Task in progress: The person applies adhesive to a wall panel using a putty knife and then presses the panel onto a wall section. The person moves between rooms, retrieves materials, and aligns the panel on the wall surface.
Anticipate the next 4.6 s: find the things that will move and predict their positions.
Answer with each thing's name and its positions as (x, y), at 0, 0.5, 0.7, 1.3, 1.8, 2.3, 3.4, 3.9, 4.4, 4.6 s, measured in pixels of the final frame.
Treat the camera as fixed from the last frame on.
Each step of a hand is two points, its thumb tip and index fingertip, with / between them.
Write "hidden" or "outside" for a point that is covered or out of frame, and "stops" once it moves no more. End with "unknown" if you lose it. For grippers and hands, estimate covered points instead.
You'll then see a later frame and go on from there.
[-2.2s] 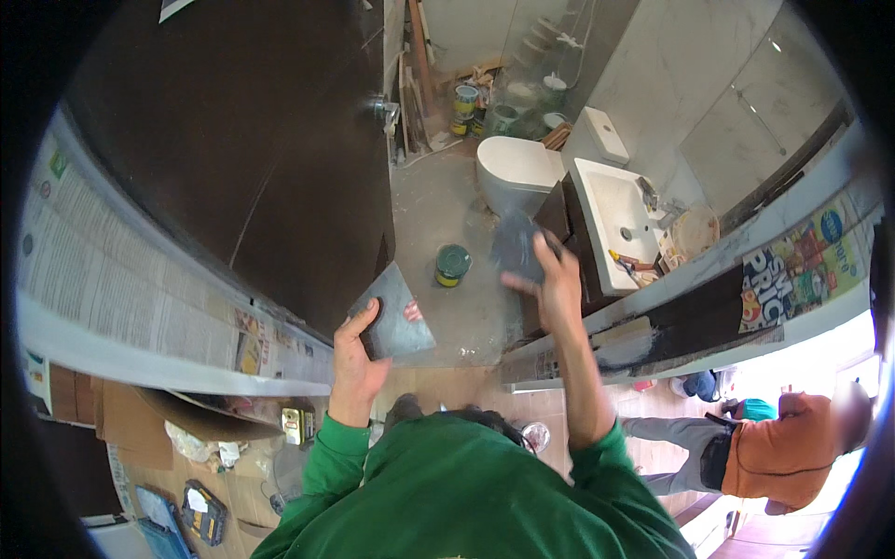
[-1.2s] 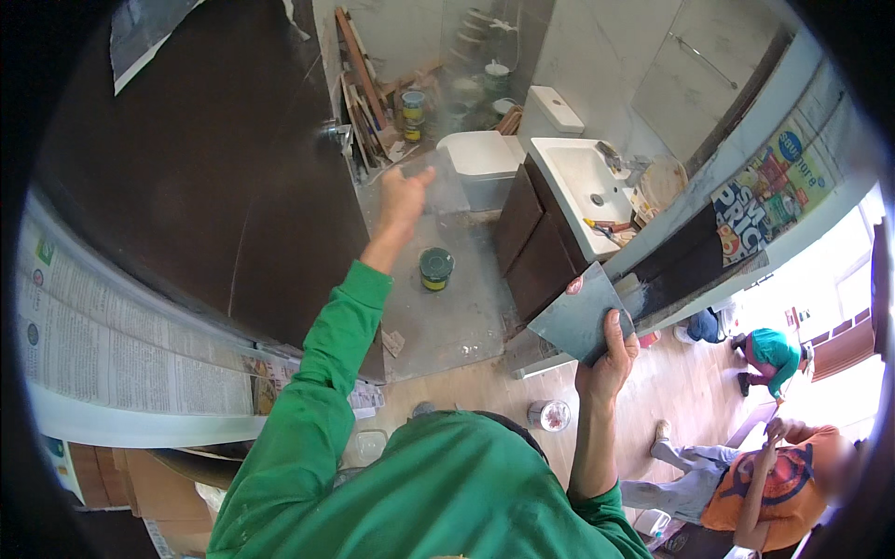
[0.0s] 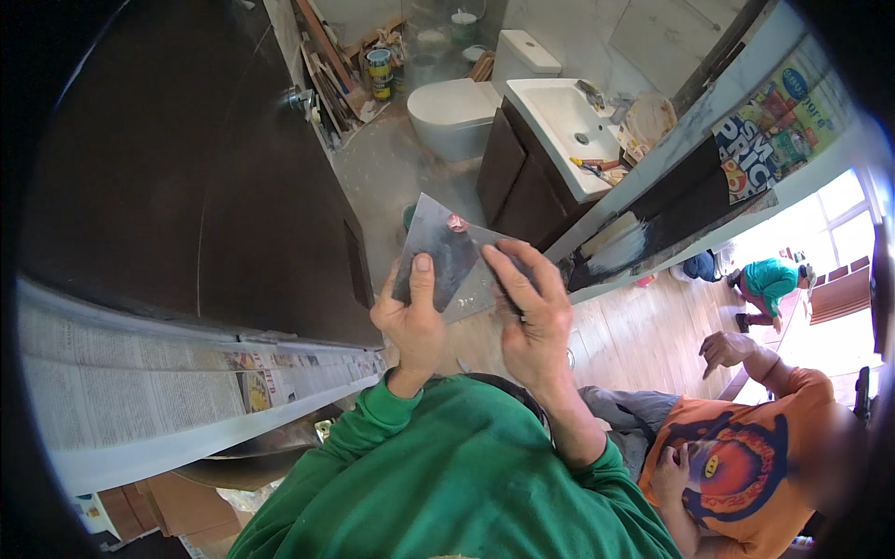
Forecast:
metal scraper with pink putty: (438, 249) (411, 258) (397, 257) (351, 304) (304, 336) (239, 380) (507, 284) (556, 291) (608, 316) (608, 334)
plain metal scraper: (485, 273) (458, 281) (445, 272) (391, 284) (397, 347) (348, 358) (574, 311) (563, 368) (636, 342) (647, 345)
left hand: (419, 256)/(430, 251) (399, 270)/(405, 264) (387, 268)/(393, 262) (317, 288)/(328, 276) (256, 333)/(268, 319) (218, 363)/(209, 324) (498, 256)/(510, 257) (553, 272)/(555, 264) (609, 333)/(615, 322) (615, 347)/(619, 337)
right hand: (502, 288)/(493, 253) (466, 311)/(444, 262) (458, 309)/(435, 259) (410, 332)/(392, 290) (399, 376)/(380, 353) (371, 375)/(350, 357) (593, 318)/(586, 284) (572, 377)/(574, 355) (650, 342)/(640, 340) (656, 342)/(649, 334)

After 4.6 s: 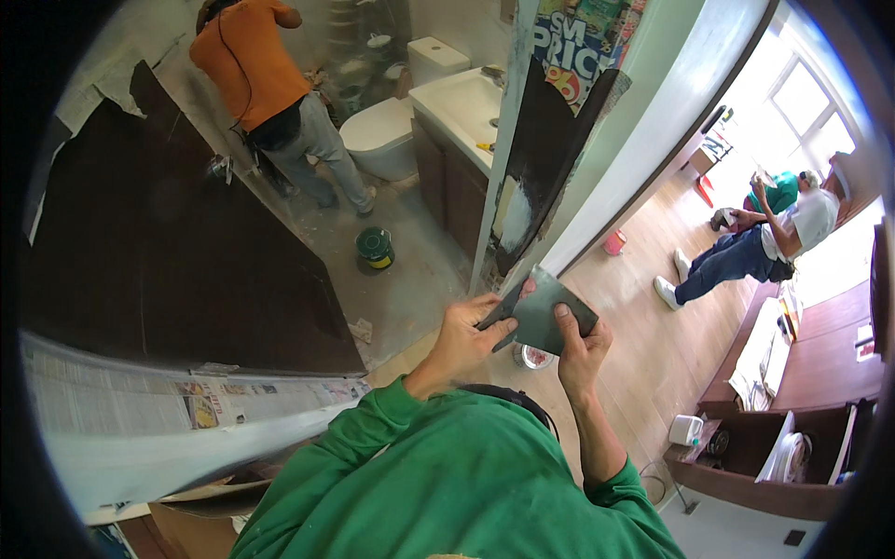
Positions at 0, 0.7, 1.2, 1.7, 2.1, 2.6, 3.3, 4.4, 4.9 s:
metal scraper with pink putty: (501, 310) (403, 266) (320, 252) (380, 271) (485, 333) (471, 314) (403, 282) (395, 247) (366, 231)
plain metal scraper: (552, 312) (472, 292) (516, 361) (544, 484) (585, 460) (576, 471) (561, 454) (535, 369) (515, 332)
left hand: (512, 322)/(517, 311) (389, 244)/(408, 237) (290, 225)/(318, 228) (371, 253)/(379, 248) (478, 321)/(484, 312) (464, 304)/(473, 290) (398, 271)/(407, 271) (390, 221)/(409, 232) (351, 209)/(361, 201)
right hand: (560, 306)/(556, 300) (471, 322)/(450, 290) (517, 365)/(517, 354) (551, 474)/(546, 479) (591, 451)/(586, 454) (582, 460)/(578, 464) (562, 444)/(561, 452) (540, 364)/(540, 361) (521, 328)/(520, 325)

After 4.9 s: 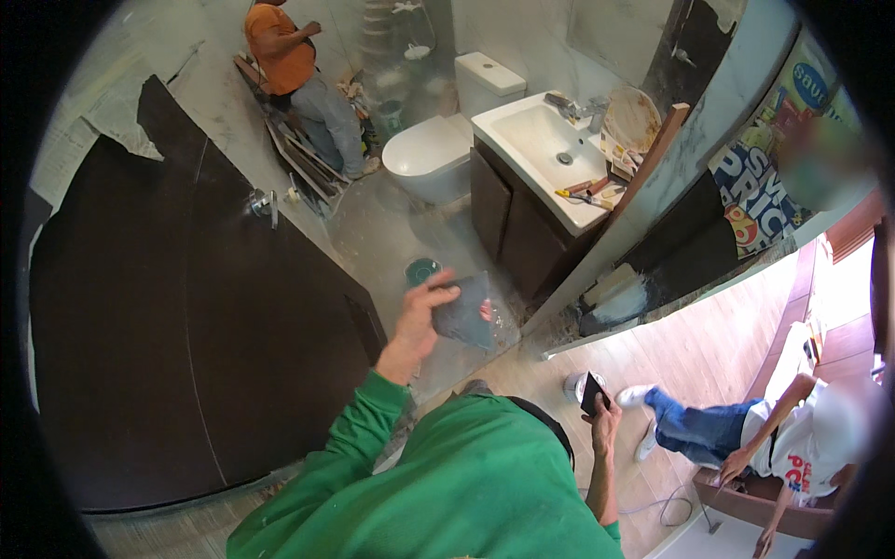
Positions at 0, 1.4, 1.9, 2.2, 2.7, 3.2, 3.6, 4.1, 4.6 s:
metal scraper with pink putty: (464, 310) (499, 346) (661, 392) (737, 368) (778, 409) (797, 351) (811, 274) (818, 259) (821, 240)
plain metal scraper: (593, 394) (591, 416) (684, 440) (734, 424) (787, 427) (809, 372) (766, 404) (730, 425) (818, 308)
left hand: (450, 288)/(453, 271) (496, 328)/(511, 321) (664, 375)/(668, 371) (736, 369)/(737, 360) (779, 416)/(780, 414) (798, 350)/(795, 354) (813, 263)/(811, 268) (820, 252)/(818, 256) (823, 234)/(820, 237)
right hand: (600, 392)/(597, 385) (594, 415)/(594, 408) (700, 447)/(695, 440) (746, 435)/(744, 425) (792, 427)/(790, 423) (802, 380)/(813, 368) (779, 379)/(780, 376) (739, 422)/(734, 429) (820, 306)/(819, 308)

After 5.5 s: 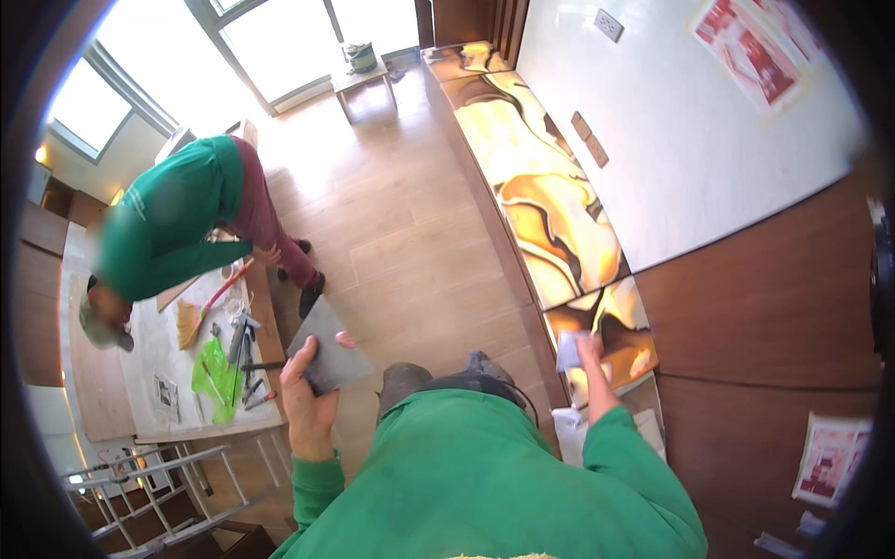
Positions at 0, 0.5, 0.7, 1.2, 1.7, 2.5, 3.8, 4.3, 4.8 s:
metal scraper with pink putty: (329, 348) (278, 137) (287, 71) (340, 34) (315, 28) (259, 45) (244, 50) (272, 31) (303, 7)
plain metal scraper: (569, 349) (476, 253) (437, 314) (408, 168) (316, 147) (161, 107) (219, 101) (258, 36) (289, 39)
left hand: (308, 343)/(318, 331) (269, 127)/(280, 128) (286, 57)/(293, 63) (339, 33)/(348, 32) (321, 19)/(329, 26) (263, 34)/(267, 43) (245, 42)/(254, 46) (274, 24)/(280, 28) (304, 1)/(309, 5)
right hand: (577, 337)/(582, 338) (481, 237)/(494, 238) (449, 302)/(456, 314) (418, 166)/(422, 174) (319, 148)/(321, 157) (159, 108)/(173, 99) (217, 103)/(221, 105) (255, 38)/(263, 32) (293, 36)/(297, 36)

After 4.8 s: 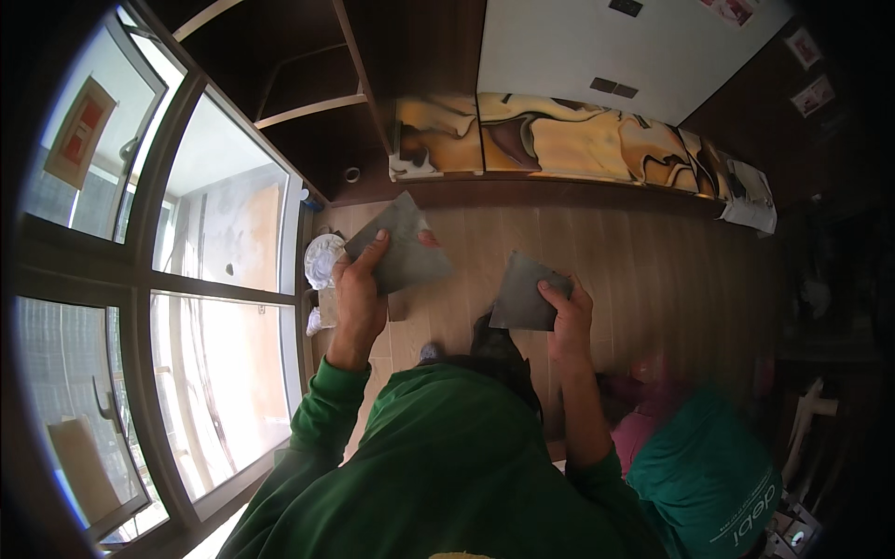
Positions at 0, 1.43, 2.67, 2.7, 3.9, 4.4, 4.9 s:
metal scraper with pink putty: (400, 245) (338, 98) (335, 173) (334, 174) (337, 165) (396, 134) (419, 117)
plain metal scraper: (530, 295) (395, 99) (406, 122) (406, 123) (407, 119) (437, 135) (447, 124)
left hand: (384, 233)/(390, 227) (335, 97)/(335, 98) (327, 168)/(331, 176) (326, 169)/(330, 177) (330, 159)/(332, 169) (391, 130)/(396, 134) (414, 122)/(417, 115)
right hand: (544, 280)/(542, 272) (396, 91)/(399, 86) (414, 116)/(414, 118) (414, 116)/(414, 119) (412, 111)/(416, 114) (439, 128)/(433, 128) (444, 116)/(437, 117)

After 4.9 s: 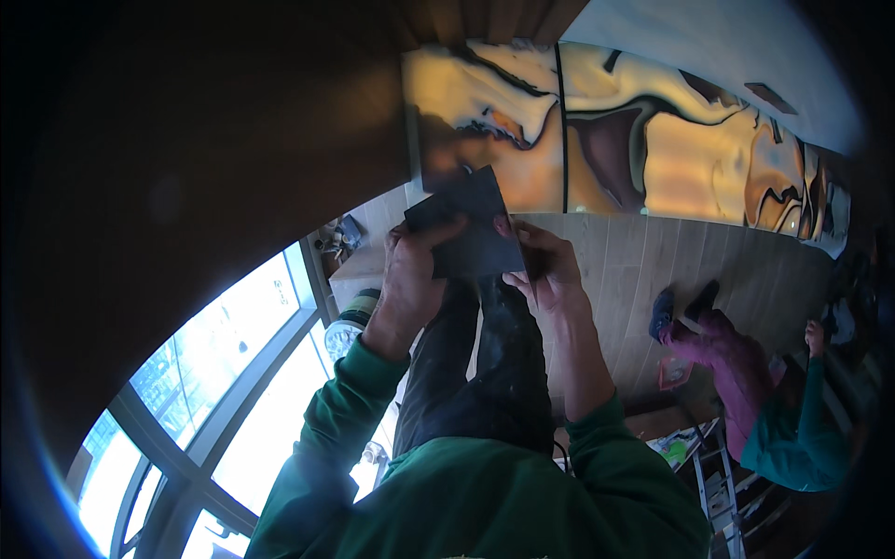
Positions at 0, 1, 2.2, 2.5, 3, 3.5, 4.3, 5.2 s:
metal scraper with pink putty: (466, 226) (429, 218) (366, 355) (365, 354) (365, 353) (368, 352) (416, 289) (444, 194)
plain metal scraper: (530, 263) (514, 229) (428, 86) (425, 87) (424, 86) (423, 81) (479, 148) (546, 226)
left hand: (456, 247)/(462, 219) (435, 218)/(433, 200) (362, 355)/(364, 348) (359, 356)/(364, 348) (362, 353)/(363, 348) (362, 353)/(369, 346) (407, 285)/(415, 278) (442, 191)/(442, 183)
right hand: (524, 229)/(506, 219) (528, 214)/(536, 204) (437, 77)/(441, 74) (433, 77)/(439, 75) (431, 73)/(440, 73) (433, 68)/(441, 69) (489, 127)/(479, 124) (564, 222)/(574, 213)

